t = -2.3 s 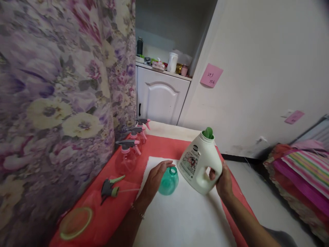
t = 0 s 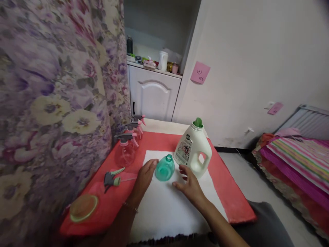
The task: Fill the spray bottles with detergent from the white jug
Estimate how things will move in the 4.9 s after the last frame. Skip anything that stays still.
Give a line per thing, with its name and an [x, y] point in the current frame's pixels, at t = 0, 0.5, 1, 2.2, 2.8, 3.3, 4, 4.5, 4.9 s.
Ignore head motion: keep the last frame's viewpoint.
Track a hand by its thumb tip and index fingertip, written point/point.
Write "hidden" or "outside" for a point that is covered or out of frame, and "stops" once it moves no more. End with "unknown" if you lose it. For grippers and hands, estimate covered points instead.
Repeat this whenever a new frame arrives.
green translucent bottle: [165, 169] [165, 169] [174, 172] [189, 192] [186, 193] stops
grey and green spray head: [112, 179] [112, 179] [112, 179] [112, 179] [112, 179] [109, 177] [130, 172] [188, 147] [198, 153]
left hand: [157, 161]/[160, 161] [148, 167]/[150, 164] [148, 170]/[150, 167] [124, 193]/[124, 193] [119, 180]/[121, 183] [115, 176]/[117, 176] [132, 175]/[134, 175] [195, 161]/[188, 156] [203, 165]/[197, 160]
right hand: [175, 183]/[180, 166] [162, 181]/[171, 157] [171, 182]/[180, 162] [187, 204]/[193, 182] stops

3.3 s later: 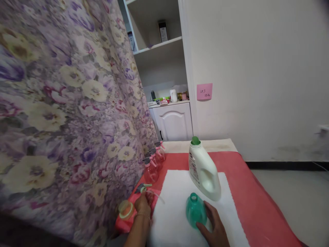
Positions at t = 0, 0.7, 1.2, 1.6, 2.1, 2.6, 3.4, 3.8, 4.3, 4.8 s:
green translucent bottle: [196, 211] [196, 210] [196, 210] [196, 209] [197, 210] [198, 212] [197, 214] [194, 220] stops
grey and green spray head: [142, 189] [148, 185] [158, 167] [174, 171] [190, 182] [193, 187] [192, 189] [192, 189] [193, 190] [193, 185]
left hand: [145, 189]/[147, 189] [151, 188]/[151, 188] [166, 176]/[166, 173] [182, 180]/[181, 176] [193, 193]/[193, 188] [195, 199]/[194, 192] [195, 200]/[195, 194] [194, 204]/[196, 193] [194, 205]/[194, 192] [192, 205]/[193, 189]
right hand: [201, 222]/[204, 204] [201, 220]/[205, 203] [200, 221]/[204, 202] [200, 222]/[204, 202] [200, 222]/[204, 201] [200, 221]/[205, 202] [204, 219]/[206, 200] [195, 198]/[190, 190] [195, 197]/[198, 195] [195, 205]/[196, 189]

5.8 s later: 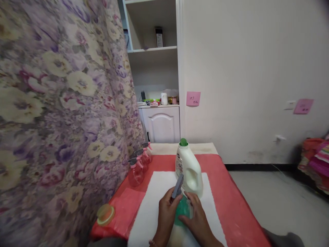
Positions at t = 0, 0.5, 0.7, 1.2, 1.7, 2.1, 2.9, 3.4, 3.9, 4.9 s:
grey and green spray head: [178, 187] [177, 188] [178, 187] [179, 188] [180, 188] [179, 190] [180, 189] [180, 191] [180, 192] [178, 193]
right hand: [185, 217]/[185, 193] [180, 224]/[184, 197] [178, 223]/[184, 196] [178, 222]/[184, 197] [179, 221]/[184, 196] [181, 224]/[183, 198] stops

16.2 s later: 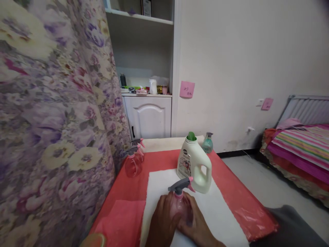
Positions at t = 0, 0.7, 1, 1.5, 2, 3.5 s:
left hand: [175, 211]/[174, 195] [184, 200]/[189, 189] [185, 199]/[190, 191] [186, 203]/[184, 191] [185, 201]/[184, 192] [184, 201]/[186, 195]

